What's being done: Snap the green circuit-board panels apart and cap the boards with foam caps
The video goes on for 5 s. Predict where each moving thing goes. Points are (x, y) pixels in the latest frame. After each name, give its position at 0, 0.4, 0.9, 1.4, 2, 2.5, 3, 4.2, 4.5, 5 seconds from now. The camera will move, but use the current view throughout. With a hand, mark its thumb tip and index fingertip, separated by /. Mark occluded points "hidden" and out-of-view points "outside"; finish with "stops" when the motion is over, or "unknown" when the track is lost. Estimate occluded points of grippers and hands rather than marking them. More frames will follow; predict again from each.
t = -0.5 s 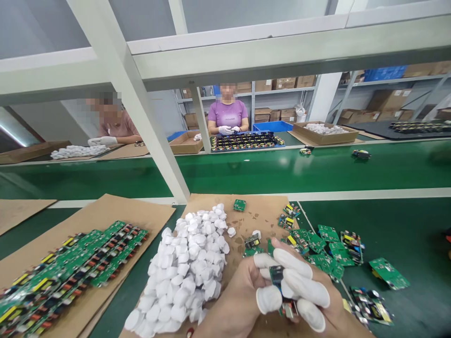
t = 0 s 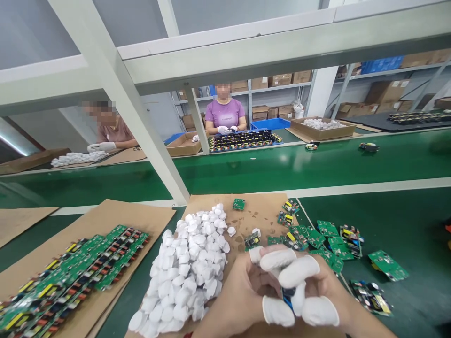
small green circuit board: (288, 293) (293, 287) (295, 289) (302, 310) (294, 291) (301, 314) (284, 285) (283, 278) (287, 294) (285, 292)
white foam cap: (299, 297) (303, 298) (303, 306) (309, 327) (301, 302) (306, 334) (292, 299) (280, 263) (285, 278) (284, 278)
left hand: (303, 335)/(290, 263) (302, 331)/(289, 259) (306, 325)/(295, 264) outside/(303, 273) (307, 323)/(301, 274) outside/(305, 282) (288, 299)/(292, 273) (273, 263)/(290, 265) (282, 271)/(295, 276) (283, 273)/(290, 271)
right hand: (310, 317)/(287, 284) (308, 322)/(272, 278) (318, 324)/(272, 276) outside/(282, 320) (311, 315)/(274, 297) outside/(284, 320) (314, 282)/(270, 252) (303, 269)/(289, 267) (298, 292)/(276, 241) (293, 292)/(266, 262)

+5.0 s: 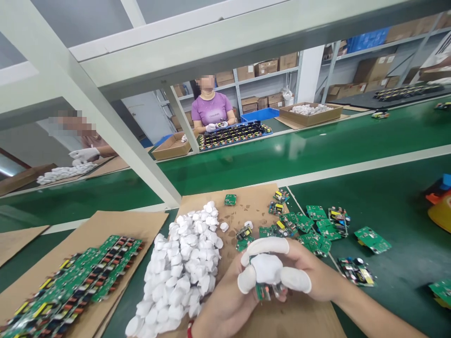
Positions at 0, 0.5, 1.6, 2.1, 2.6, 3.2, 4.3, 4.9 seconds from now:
small green circuit board: hidden hidden hidden hidden hidden (253, 291) (237, 200) (237, 200)
white foam cap: hidden hidden hidden hidden hidden (254, 278) (239, 195) (239, 195)
small green circuit board: (230, 199) (230, 199) (230, 199) (230, 199) (230, 199) (230, 199) (225, 205) (237, 226)
left hand: (266, 265)/(274, 261) (271, 280)/(278, 261) (285, 293)/(283, 269) (291, 297)/(281, 259) (282, 286)/(286, 261) (252, 245)/(267, 249) (259, 255)/(269, 247) (230, 237)/(235, 220)
right hand: (274, 281)/(249, 256) (272, 294)/(249, 272) (283, 314)/(260, 292) (269, 309)/(267, 295) (262, 304)/(253, 277) (267, 282)/(251, 242) (228, 211)/(229, 205) (250, 246)/(248, 223)

